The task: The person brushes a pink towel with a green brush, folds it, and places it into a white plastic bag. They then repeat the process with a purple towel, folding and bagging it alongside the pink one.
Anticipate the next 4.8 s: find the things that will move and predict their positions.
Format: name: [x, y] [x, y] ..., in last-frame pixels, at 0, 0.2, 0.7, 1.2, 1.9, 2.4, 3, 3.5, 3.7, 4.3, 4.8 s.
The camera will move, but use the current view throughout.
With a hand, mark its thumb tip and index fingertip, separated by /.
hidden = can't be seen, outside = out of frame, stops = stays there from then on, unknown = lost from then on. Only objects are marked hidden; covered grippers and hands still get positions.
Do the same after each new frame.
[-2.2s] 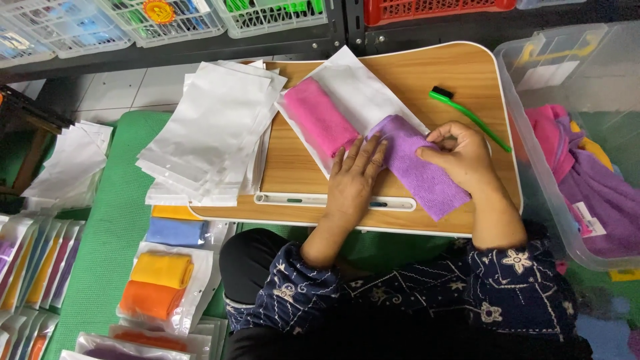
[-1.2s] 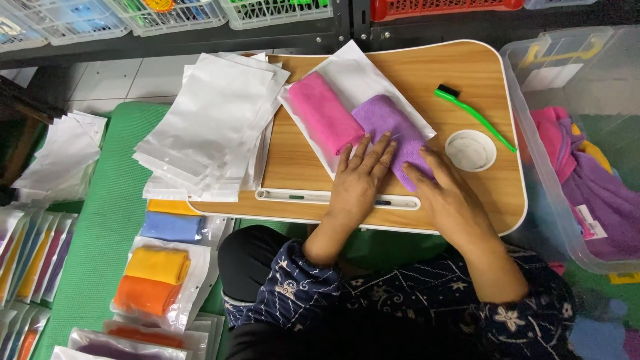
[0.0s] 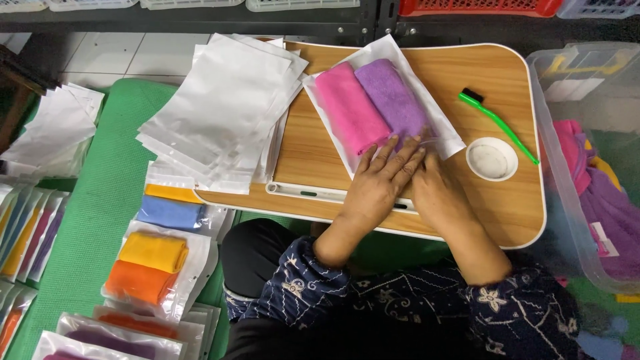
white plastic bag with clear front: [383, 112] [381, 111] [382, 111] [375, 120] [374, 123] [380, 119] [391, 115] [403, 132] [400, 127] [381, 91] [380, 91]
folded pink towel: [352, 108] [352, 108] [350, 108] [343, 98] [347, 102] [353, 105] [361, 104] [377, 118] [371, 115] [356, 80] [355, 79]
folded purple towel: [393, 100] [388, 92] [391, 96] [391, 101] [390, 102] [394, 103] [410, 104] [423, 126] [417, 121] [398, 80] [394, 79]
left hand: [402, 173]/[424, 150] [402, 172]/[424, 150] [396, 179]/[413, 166] [382, 102]/[381, 64] [378, 112]/[373, 87] [377, 110]/[375, 84] [341, 70]/[317, 61] [368, 83]/[362, 53] [356, 80]/[353, 53] [355, 92]/[323, 63] [387, 139]/[382, 102]
right hand: [415, 175]/[414, 148] [409, 159]/[405, 130] [427, 193]/[408, 172] [396, 97]/[392, 74] [384, 114]/[388, 86] [407, 99]/[423, 71] [422, 107]/[431, 58] [451, 51]/[452, 54] [464, 58]/[458, 57] [414, 99]/[439, 61] [402, 118]/[407, 74]

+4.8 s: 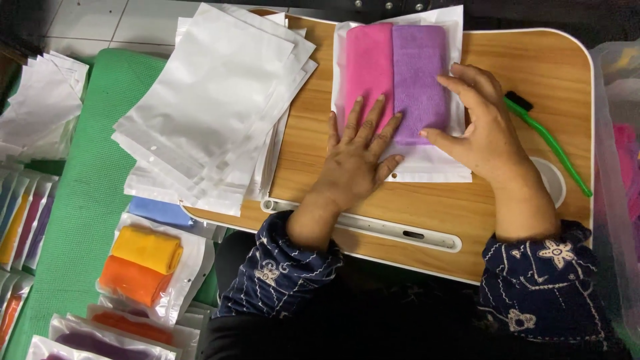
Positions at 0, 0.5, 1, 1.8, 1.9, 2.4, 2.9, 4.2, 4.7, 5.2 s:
white plastic bag with clear front: [400, 98] [399, 96] [400, 90] [403, 97] [405, 97] [404, 99] [398, 93] [281, 128] [102, 227] [167, 190]
folded pink towel: [369, 82] [370, 77] [369, 71] [372, 76] [372, 79] [371, 82] [370, 72] [232, 134] [60, 249] [141, 203]
folded purple towel: [420, 84] [420, 81] [419, 75] [423, 78] [423, 78] [425, 88] [418, 76] [228, 165] outside [97, 203]
left hand: [404, 158]/[401, 112] [397, 172]/[396, 151] [399, 144]/[391, 142] [411, 167]/[400, 165] [412, 169]/[404, 167] [407, 176]/[397, 162] [397, 138]/[396, 98] [210, 198]/[157, 161] [38, 301]/[8, 288] [127, 226]/[112, 217]
right hand: [425, 133]/[438, 79] [443, 106]/[448, 81] [376, 197]/[373, 185] [396, 169]/[406, 167] [398, 156]/[407, 148] [420, 224]/[411, 219] [405, 137]/[406, 96] [377, 201]/[371, 169] [127, 278]/[115, 260] [170, 202]/[172, 192]

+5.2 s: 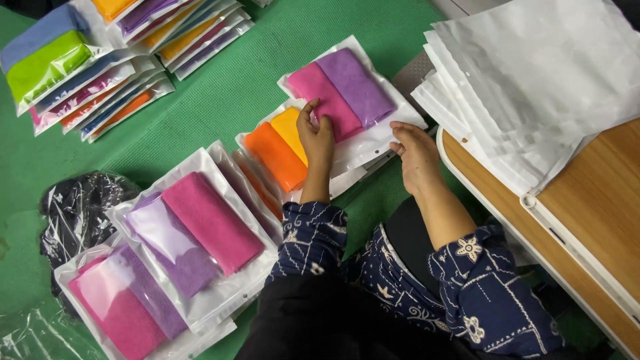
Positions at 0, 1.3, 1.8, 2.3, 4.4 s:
white plastic bag with clear front: [348, 107] [463, 143] stops
folded pink towel: [325, 102] [348, 113] stops
folded purple towel: [357, 87] [599, 175] stops
left hand: [324, 118]/[318, 100] outside outside outside unknown
right hand: [396, 130]/[394, 121] outside outside outside unknown

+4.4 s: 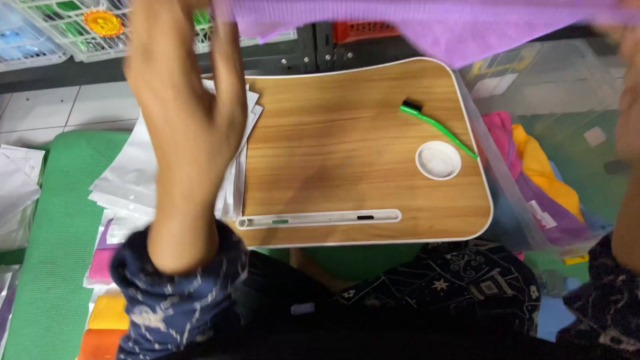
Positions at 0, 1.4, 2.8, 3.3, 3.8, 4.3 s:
purple towel with white tag: [440, 20] [372, 133] [375, 142] stops
green brush: [440, 127] [516, 131] [467, 214] [377, 240] [376, 219] [495, 196]
left hand: [220, 24]/[221, 9] [275, 194]/[278, 181] [322, 200]/[310, 171] stops

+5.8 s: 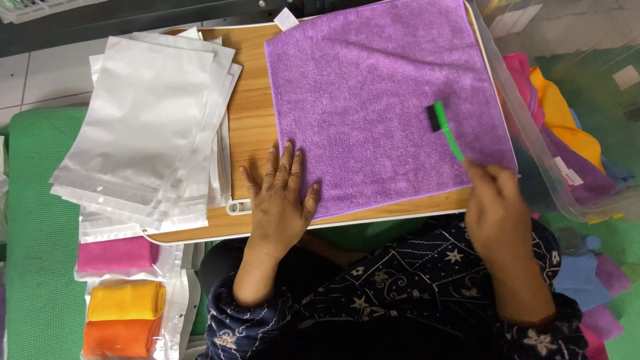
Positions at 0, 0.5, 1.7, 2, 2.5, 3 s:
purple towel with white tag: [385, 110] [375, 117] [367, 123] [376, 124] stops
green brush: [452, 143] [349, 162] [439, 83] [365, 96] [396, 73] [392, 73]
left hand: [318, 186]/[301, 150] [306, 143]/[292, 111] [301, 128]/[285, 100] [302, 128]/[285, 103] [304, 129]/[285, 99] [270, 58]/[254, 35]
right hand: [484, 189]/[471, 161] [390, 201]/[370, 179] [456, 127]/[447, 97] [401, 132]/[382, 107] [417, 109]/[405, 79] [412, 113]/[401, 84]

